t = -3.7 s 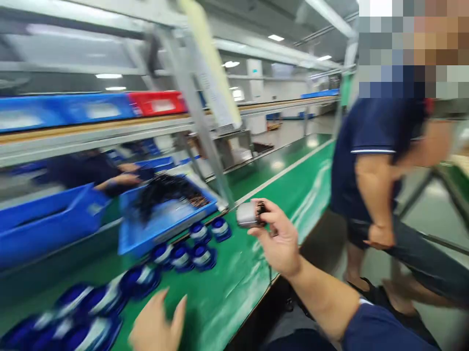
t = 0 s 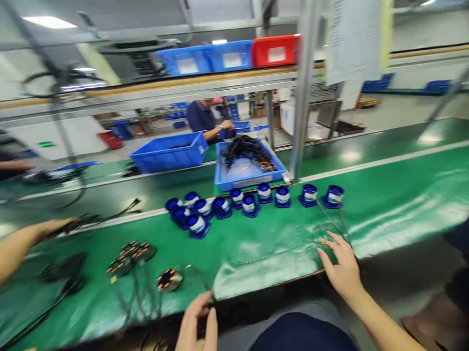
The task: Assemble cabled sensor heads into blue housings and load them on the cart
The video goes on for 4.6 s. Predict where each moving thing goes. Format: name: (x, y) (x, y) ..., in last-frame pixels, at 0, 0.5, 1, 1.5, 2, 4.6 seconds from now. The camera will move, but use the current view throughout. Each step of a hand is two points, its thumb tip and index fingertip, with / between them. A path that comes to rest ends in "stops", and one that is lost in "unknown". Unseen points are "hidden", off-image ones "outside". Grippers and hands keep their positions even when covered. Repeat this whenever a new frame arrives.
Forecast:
cabled metal sensor head: (169, 281) (225, 262) (331, 227) (317, 194) (283, 215) hidden
blue housing: (282, 196) (282, 196) (282, 196) (282, 219) (278, 226) (317, 192)
left hand: (216, 304)/(209, 291) (228, 262)/(211, 245) (291, 218)/(282, 195) (285, 220)/(281, 211) (284, 232)/(275, 215) (171, 299)/(157, 291)
right hand: (321, 251)/(321, 243) (230, 277)/(229, 250) (334, 223)/(323, 213) (309, 199)/(316, 182) (280, 219)/(283, 205) (307, 196)/(310, 187)

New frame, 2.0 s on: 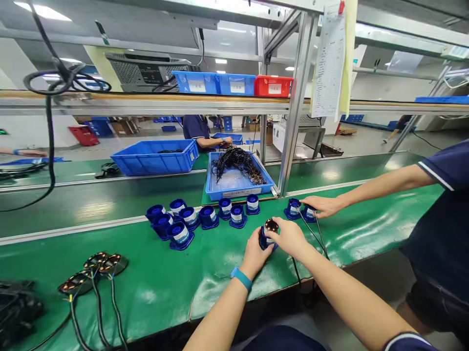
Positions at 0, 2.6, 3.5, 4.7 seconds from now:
blue housing: (265, 239) (302, 207) stops
cabled metal sensor head: (113, 264) (113, 264) (171, 296) (248, 232)
blue housing: (237, 215) (237, 215) (237, 215) (248, 239)
left hand: (270, 245)/(263, 227) (146, 318)/(129, 310) (232, 340)/(241, 330) (253, 241)/(247, 226)
right hand: (268, 231)/(271, 218) (293, 210)/(296, 203) (172, 312)/(172, 295) (246, 240)/(246, 230)

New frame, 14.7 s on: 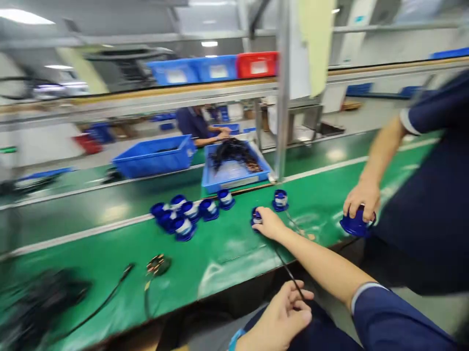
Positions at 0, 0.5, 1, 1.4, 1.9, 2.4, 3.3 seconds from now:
blue housing: (257, 218) (266, 210) (279, 204) (287, 199) stops
cabled metal sensor head: (158, 265) (158, 265) (158, 265) (158, 265) (177, 259) (247, 235) (250, 229)
blue housing: (226, 199) (226, 199) (226, 199) (226, 199) (226, 199) (226, 199) (237, 212)

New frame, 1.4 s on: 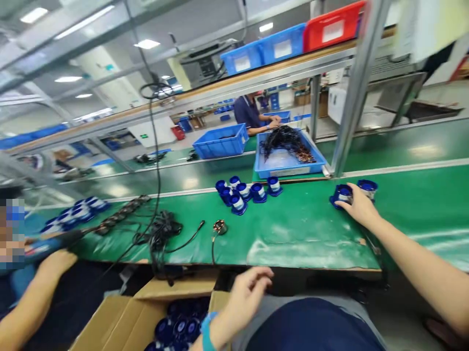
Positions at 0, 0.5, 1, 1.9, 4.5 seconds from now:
cabled metal sensor head: (219, 227) (231, 228) (293, 223) (298, 218) (271, 216)
blue housing: (274, 185) (274, 185) (274, 185) (281, 200) (278, 216)
left hand: (264, 277)/(269, 270) (235, 233)/(236, 222) (299, 231)/(289, 210) (283, 200)/(283, 200) (301, 295)/(312, 268)
right hand: (335, 200)/(344, 184) (310, 216)/(314, 204) (292, 229)/(296, 218) (285, 231)/(290, 225) (274, 220)/(278, 208)

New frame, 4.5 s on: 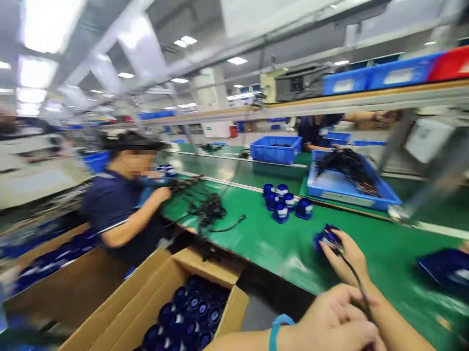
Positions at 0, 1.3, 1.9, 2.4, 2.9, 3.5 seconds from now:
blue housing: (327, 242) (358, 248) (384, 244) (386, 247) (381, 239) (383, 236)
right hand: (323, 244)/(330, 233) (343, 256)/(358, 245) (367, 246)/(383, 235) (373, 248)/(384, 239) (372, 240)/(387, 231) (370, 235)/(389, 226)

